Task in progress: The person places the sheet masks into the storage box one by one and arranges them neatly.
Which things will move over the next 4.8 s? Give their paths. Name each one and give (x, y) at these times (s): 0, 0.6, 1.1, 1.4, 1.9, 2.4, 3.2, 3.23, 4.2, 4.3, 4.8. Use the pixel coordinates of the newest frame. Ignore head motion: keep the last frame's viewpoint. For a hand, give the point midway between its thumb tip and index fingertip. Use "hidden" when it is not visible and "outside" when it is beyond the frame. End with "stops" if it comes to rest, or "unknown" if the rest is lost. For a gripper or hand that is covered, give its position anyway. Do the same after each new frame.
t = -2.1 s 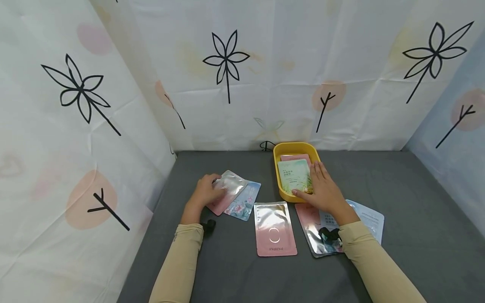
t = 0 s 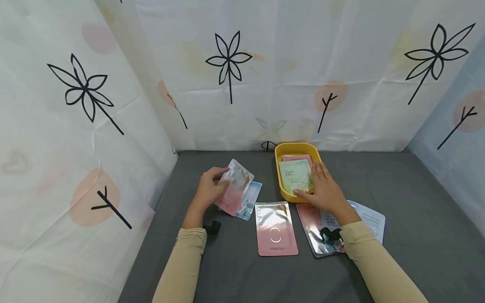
pink and silver sheet mask packet: (234, 187) (248, 179) (261, 173) (266, 171) (272, 171) (277, 173) (278, 171) (278, 171) (281, 173) (282, 174) (291, 174)
left hand: (228, 176) (241, 167) (254, 162) (258, 160) (264, 161) (268, 162) (268, 161) (268, 161) (271, 161) (272, 162) (279, 167)

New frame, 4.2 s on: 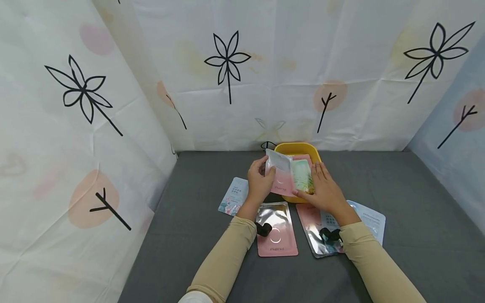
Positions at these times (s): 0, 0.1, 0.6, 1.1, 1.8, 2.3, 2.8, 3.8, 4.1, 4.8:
pink and silver sheet mask packet: (280, 173) (281, 174) (290, 174) (292, 174) (295, 177) stops
blue floral sheet mask packet: (235, 197) (235, 197) (235, 197) (235, 197) (235, 197) (235, 197) (242, 199) (240, 201) (240, 199) (240, 188)
left hand: (271, 161) (272, 162) (279, 167) (281, 176) (282, 185) (262, 181) (235, 184) (231, 190) (231, 187) (236, 175)

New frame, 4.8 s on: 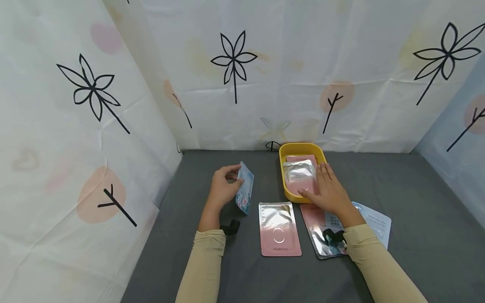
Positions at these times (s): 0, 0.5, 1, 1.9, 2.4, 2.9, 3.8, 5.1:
blue floral sheet mask packet: (245, 188) (259, 181) (273, 174) (275, 171) (279, 171) (284, 174) (297, 176) (297, 176)
left hand: (241, 174) (257, 168) (270, 160) (270, 156) (272, 156) (274, 158) (277, 180) (267, 216)

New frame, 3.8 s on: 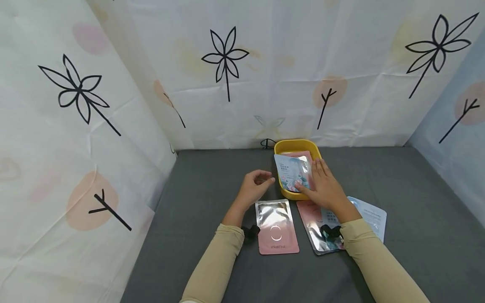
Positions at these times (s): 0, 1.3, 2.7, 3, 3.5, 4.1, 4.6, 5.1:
pink and silver sheet mask packet: (277, 226) (276, 227) (262, 211) (260, 198) (263, 186) (265, 178) (266, 173) (264, 168)
left hand: (272, 178) (264, 214) (253, 200) (250, 187) (252, 174) (254, 165) (256, 158) (252, 154)

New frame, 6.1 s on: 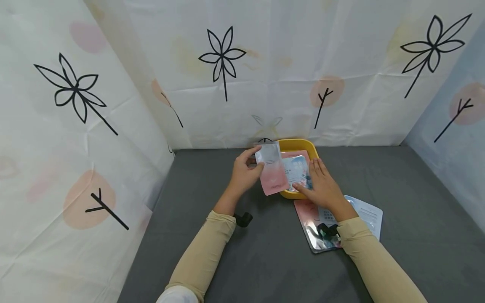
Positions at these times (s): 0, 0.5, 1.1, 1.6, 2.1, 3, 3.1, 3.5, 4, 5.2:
pink and silver sheet mask packet: (271, 168) (283, 170) (287, 170) (294, 172) stops
blue floral sheet mask packet: (330, 225) (330, 225) (330, 225) (330, 225) (330, 225) (330, 225) (330, 225) (338, 226) (337, 223) (358, 192)
left hand: (261, 154) (274, 157) (283, 152) (289, 166) (290, 170) stops
right hand: (303, 173) (303, 172) (303, 171) (304, 171) (307, 167) (372, 211) (373, 215) (356, 221) (345, 217) (369, 182)

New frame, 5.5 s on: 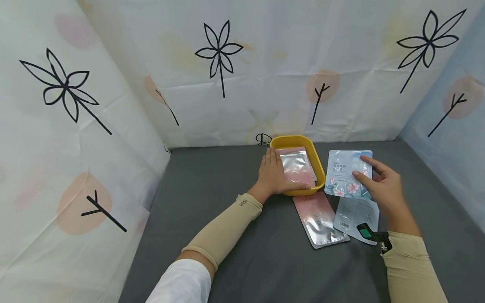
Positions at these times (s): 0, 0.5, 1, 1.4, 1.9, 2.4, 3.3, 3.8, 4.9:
blue floral sheet mask packet: (349, 174) (331, 166) (299, 168) stops
pale blue sheet mask packet with printed text: (356, 218) (356, 218) (356, 218) (356, 218) (356, 218) (357, 220) (354, 221) (355, 221) (365, 206)
right hand: (359, 164) (338, 156) (328, 156) (328, 168) (355, 183) (379, 206) (367, 208) (368, 203) (367, 184)

